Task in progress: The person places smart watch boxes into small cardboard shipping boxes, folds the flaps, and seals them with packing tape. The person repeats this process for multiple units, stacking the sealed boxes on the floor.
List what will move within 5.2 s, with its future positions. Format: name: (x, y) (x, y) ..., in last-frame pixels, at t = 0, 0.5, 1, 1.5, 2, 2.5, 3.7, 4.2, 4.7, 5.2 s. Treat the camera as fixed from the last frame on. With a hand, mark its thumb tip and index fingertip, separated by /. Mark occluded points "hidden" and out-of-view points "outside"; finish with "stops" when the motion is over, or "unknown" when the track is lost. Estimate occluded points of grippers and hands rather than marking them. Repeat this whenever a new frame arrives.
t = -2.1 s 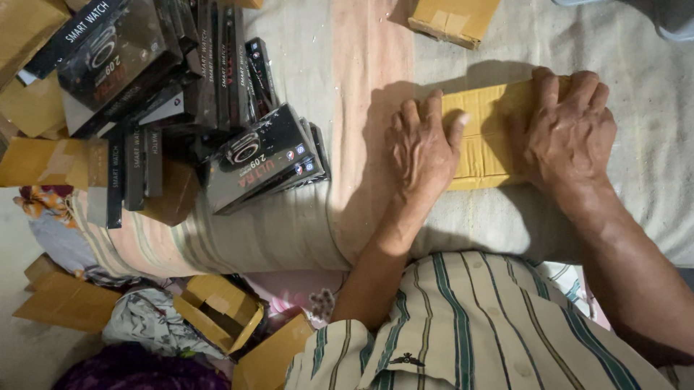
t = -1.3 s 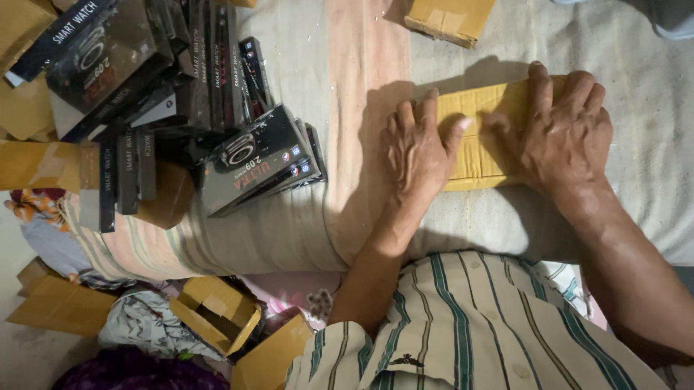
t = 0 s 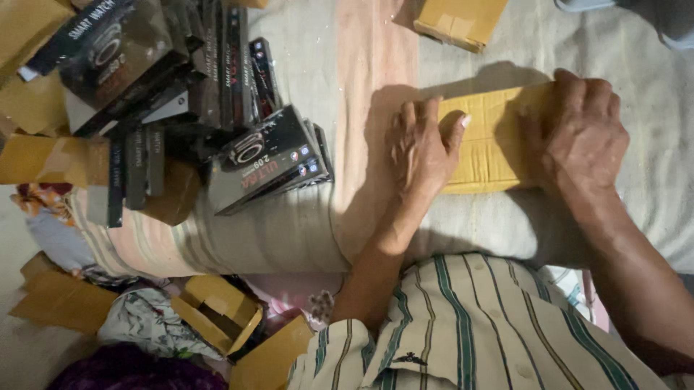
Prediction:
taped yellow cardboard box: (499, 139) (506, 148) (249, 320) hidden hidden hidden hidden hidden hidden hidden
small yellow cardboard shipping box: (461, 17) (461, 17) (461, 17) (461, 17) outside (492, 128) (518, 148) (494, 143) (491, 147) (479, 146)
black smart watch box: (260, 157) (260, 157) (260, 157) (260, 157) (260, 157) (260, 157) (260, 157) (260, 157) (270, 155) (280, 174)
left hand: (465, 120)/(436, 101) (549, 282)/(536, 242) (588, 358)/(575, 326) (501, 221)/(492, 208) (481, 50)/outside (392, 181)/(447, 185) (446, 138)/(432, 117) (379, 152)/(381, 112) (308, 191)/(281, 109) (248, 187)/(159, 108)
right hand: (528, 113)/(566, 70) (563, 136)/(566, 106) (296, 276)/(283, 233) (424, 239)/(413, 219) (482, 187)/(483, 178) (599, 145)/(594, 79) (586, 115)/(568, 119) (563, 119)/(545, 92) (560, 132)/(544, 90) (556, 115)/(543, 67)

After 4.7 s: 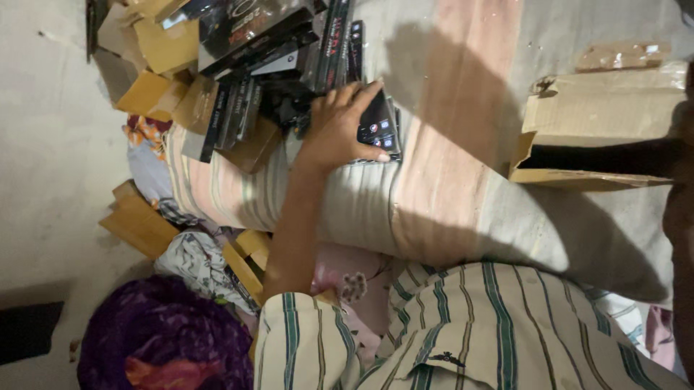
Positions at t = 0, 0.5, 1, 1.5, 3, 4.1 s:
small yellow cardboard shipping box: (602, 135) (596, 127) (577, 101) (584, 163) (642, 125) (626, 134)
black smart watch box: (352, 125) (381, 129) (488, 130) (543, 104) (663, 95) hidden
left hand: (384, 163)/(377, 80) (368, 120)/(311, 40) (400, 84)/(367, 67) (593, 126)/(464, 53) (602, 83)/(565, 58) (582, 97)/(593, 82)
right hand: outside/(683, 80) outside/(693, 49) (660, 112)/(657, 65) (657, 105)/(648, 55) outside outside

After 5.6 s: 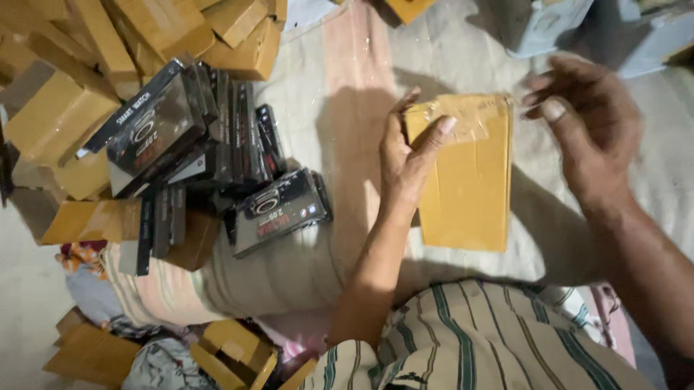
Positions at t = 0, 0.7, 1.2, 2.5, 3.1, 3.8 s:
small yellow cardboard shipping box: (464, 173) (536, 137) (500, 183) (454, 172) (463, 164) (410, 169)
strip of brown packing tape: hidden outside (573, 7) (476, 176) (456, 171) (377, 132)
left hand: (452, 125)/(423, 95) (552, 82)/(550, 43) (506, 126)/(492, 123) (458, 192)/(417, 167) (429, 205)/(440, 166) (387, 153)/(360, 136)
right hand: (546, 105)/(561, 65) outside (589, 23)/(623, 1) (487, 177)/(530, 107) (466, 192)/(502, 110) (436, 167)/(438, 160)

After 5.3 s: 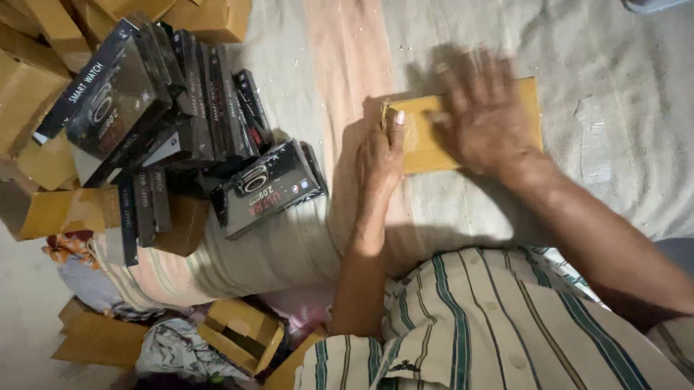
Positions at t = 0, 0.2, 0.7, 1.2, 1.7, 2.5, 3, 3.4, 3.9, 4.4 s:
small yellow cardboard shipping box: (461, 128) (477, 126) (449, 107) (452, 107) (461, 105) (471, 106) (464, 113) (475, 108) (466, 108) (464, 88)
left hand: (395, 122)/(386, 124) (402, 125)/(391, 112) (405, 137)/(384, 95) (403, 119)/(379, 102) (352, 121)/(388, 127) (404, 77)/(381, 69) (403, 80)/(388, 79) (405, 83)/(389, 80) (442, 86)/(390, 75) (392, 88)/(378, 94)
right hand: (433, 114)/(447, 66) (497, 100)/(535, 52) (501, 147)/(485, 113) (503, 101)/(512, 56) (371, 127)/(370, 81) (459, 93)/(491, 59) (463, 77)/(483, 74) (434, 89)/(453, 80) (449, 106)/(485, 59) (507, 110)/(542, 75)

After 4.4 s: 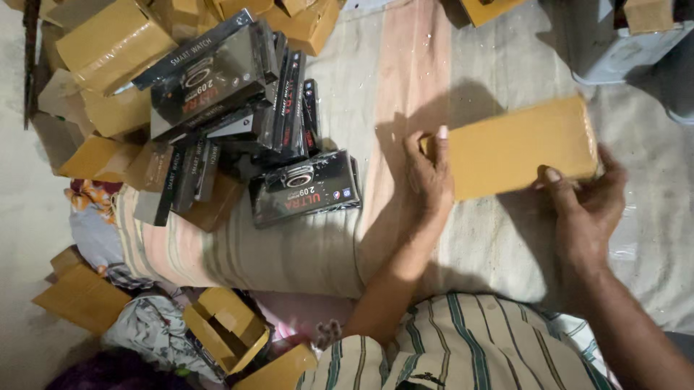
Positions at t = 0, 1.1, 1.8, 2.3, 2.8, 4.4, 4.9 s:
small yellow cardboard shipping box: (515, 148) (278, 300) hidden hidden hidden hidden hidden
black smart watch box: (304, 187) (304, 187) (304, 187) (304, 187) (304, 187) (306, 181) (336, 167)
small yellow cardboard shipping box: hidden outside outside outside (463, 63) hidden (545, 167)
left hand: (449, 132)/(431, 135) outside/(688, 270) (360, 37)/(328, 26) outside/(282, 13) (459, 140)/(457, 140) (332, 213)/(325, 152) (361, 178)/(331, 107)
right hand: (552, 178)/(589, 155) (438, 228)/(429, 202) (436, 134)/(427, 132) (438, 129)/(422, 120) (521, 74)/(489, 74) unknown

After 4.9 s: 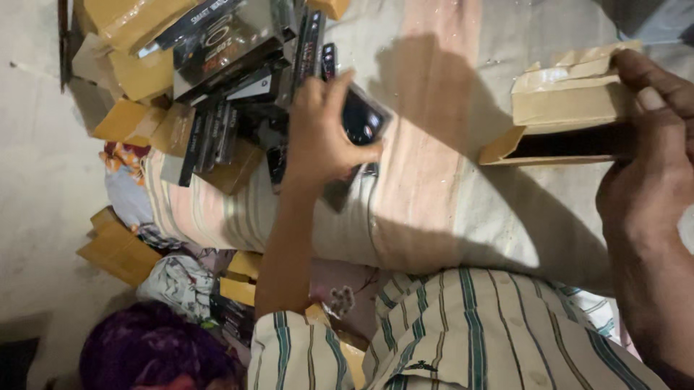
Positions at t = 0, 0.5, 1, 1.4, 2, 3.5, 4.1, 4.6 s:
black smart watch box: (352, 130) (505, 123) (473, 120) (469, 124) (444, 127) (555, 26) (555, 33) (497, 49)
small yellow cardboard shipping box: (569, 117) (542, 91) (516, 82) (519, 76) (511, 69) (544, 129) (564, 129) (547, 131)
left hand: (377, 143)/(349, 67) (384, 92)/(379, 82) (435, 131)/(352, 92) (396, 113)/(342, 104) (454, 149)/(324, 109) (527, 103)/(498, 55) (491, 75)/(492, 60) (454, 72)/(450, 54)
right hand: (649, 106)/(630, 63) (616, 85)/(608, 45) (582, 91)/(573, 46) (579, 86)/(570, 46) (578, 84)/(563, 42) (634, 78)/(624, 52) (630, 92)/(622, 66) (573, 122)/(575, 99)

